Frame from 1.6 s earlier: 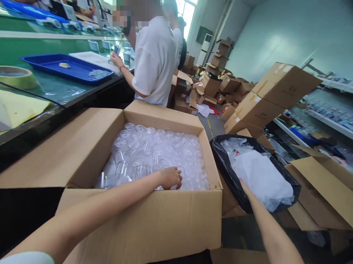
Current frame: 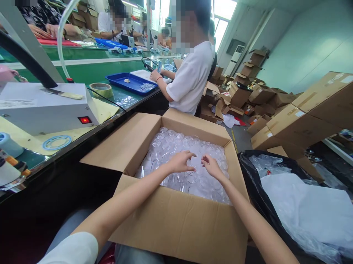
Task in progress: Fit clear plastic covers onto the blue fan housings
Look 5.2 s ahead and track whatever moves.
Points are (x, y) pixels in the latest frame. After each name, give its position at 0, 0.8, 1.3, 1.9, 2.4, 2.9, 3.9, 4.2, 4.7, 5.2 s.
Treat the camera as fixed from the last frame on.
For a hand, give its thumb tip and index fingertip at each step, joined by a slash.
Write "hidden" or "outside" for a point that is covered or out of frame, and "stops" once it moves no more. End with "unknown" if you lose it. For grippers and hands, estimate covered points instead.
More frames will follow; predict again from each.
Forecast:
bunch of thin translucent plastic wrap: (189, 165) (186, 162) (179, 153) (182, 151) (188, 162) (164, 142) (172, 148) (173, 141) (165, 139) (161, 144)
left hand: (197, 170)/(196, 158) (192, 154)/(192, 161) (184, 142)/(184, 144) (186, 142)/(184, 148) (194, 164)/(195, 158) (167, 134)/(165, 132) (176, 143)/(176, 141) (178, 136)/(177, 136) (167, 132)/(166, 131) (163, 143)/(160, 141)
right hand: (199, 157)/(198, 158) (207, 136)/(209, 143) (195, 160)/(195, 160) (197, 165)/(197, 167) (193, 153)/(194, 154) (191, 153)/(192, 152) (195, 155)/(196, 156) (203, 152)/(204, 156) (202, 146)/(202, 151) (202, 147)/(203, 147)

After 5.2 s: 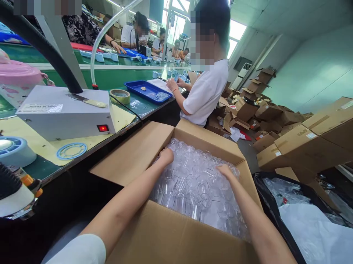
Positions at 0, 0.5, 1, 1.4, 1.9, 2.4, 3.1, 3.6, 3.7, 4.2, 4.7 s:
bunch of thin translucent plastic wrap: (174, 155) (177, 153) (183, 154) (184, 161) (186, 159) (188, 158) (191, 157) (188, 159) (189, 160) (201, 166) (196, 165)
left hand: (175, 154)/(172, 151) (181, 149)/(179, 145) (187, 148)/(186, 148) (190, 160)/(188, 160) (190, 157)/(190, 155) (192, 156)/(190, 154) (193, 154)/(192, 153) (193, 153)/(191, 155) (194, 152)/(191, 155) (199, 160)/(197, 160) (199, 154)/(191, 158)
right hand: (215, 163)/(215, 162) (218, 167)/(218, 168) (224, 168)/(225, 169) (213, 177)/(213, 173) (219, 187)/(219, 187) (217, 212)/(222, 212) (216, 169)/(216, 169) (213, 161)/(213, 161) (216, 163)/(217, 164) (228, 164)/(225, 166) (215, 169)/(213, 171)

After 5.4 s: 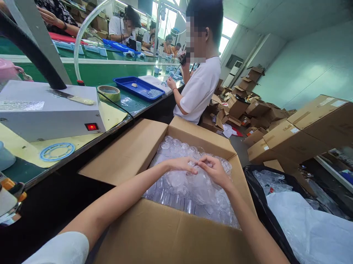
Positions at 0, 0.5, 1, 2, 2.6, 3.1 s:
bunch of thin translucent plastic wrap: (186, 175) (173, 145) (179, 153) (182, 153) (180, 150) (184, 150)
left hand: (198, 174)/(199, 170) (177, 138)/(175, 137) (177, 151)/(176, 147) (179, 150)/(178, 147) (181, 140)/(180, 141) (187, 138)/(189, 137)
right hand: (199, 162)/(200, 166) (191, 147)/(192, 145) (193, 153)/(194, 153) (191, 151)/(192, 150) (210, 155)/(215, 161) (195, 145)/(191, 142)

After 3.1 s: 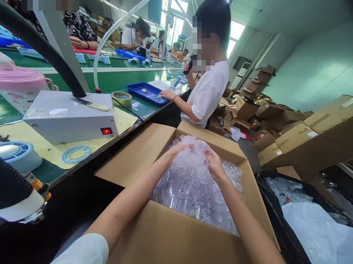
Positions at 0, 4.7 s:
bunch of thin translucent plastic wrap: (192, 154) (180, 148)
left hand: (194, 142)/(196, 141) (181, 136)/(181, 137)
right hand: (203, 149)/(198, 146) (193, 149)/(194, 148)

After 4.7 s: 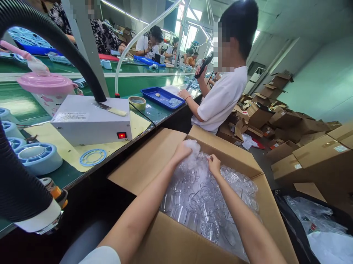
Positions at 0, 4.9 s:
bunch of thin translucent plastic wrap: (193, 154) (210, 173)
left hand: (195, 142)/(194, 142) (214, 160)/(215, 163)

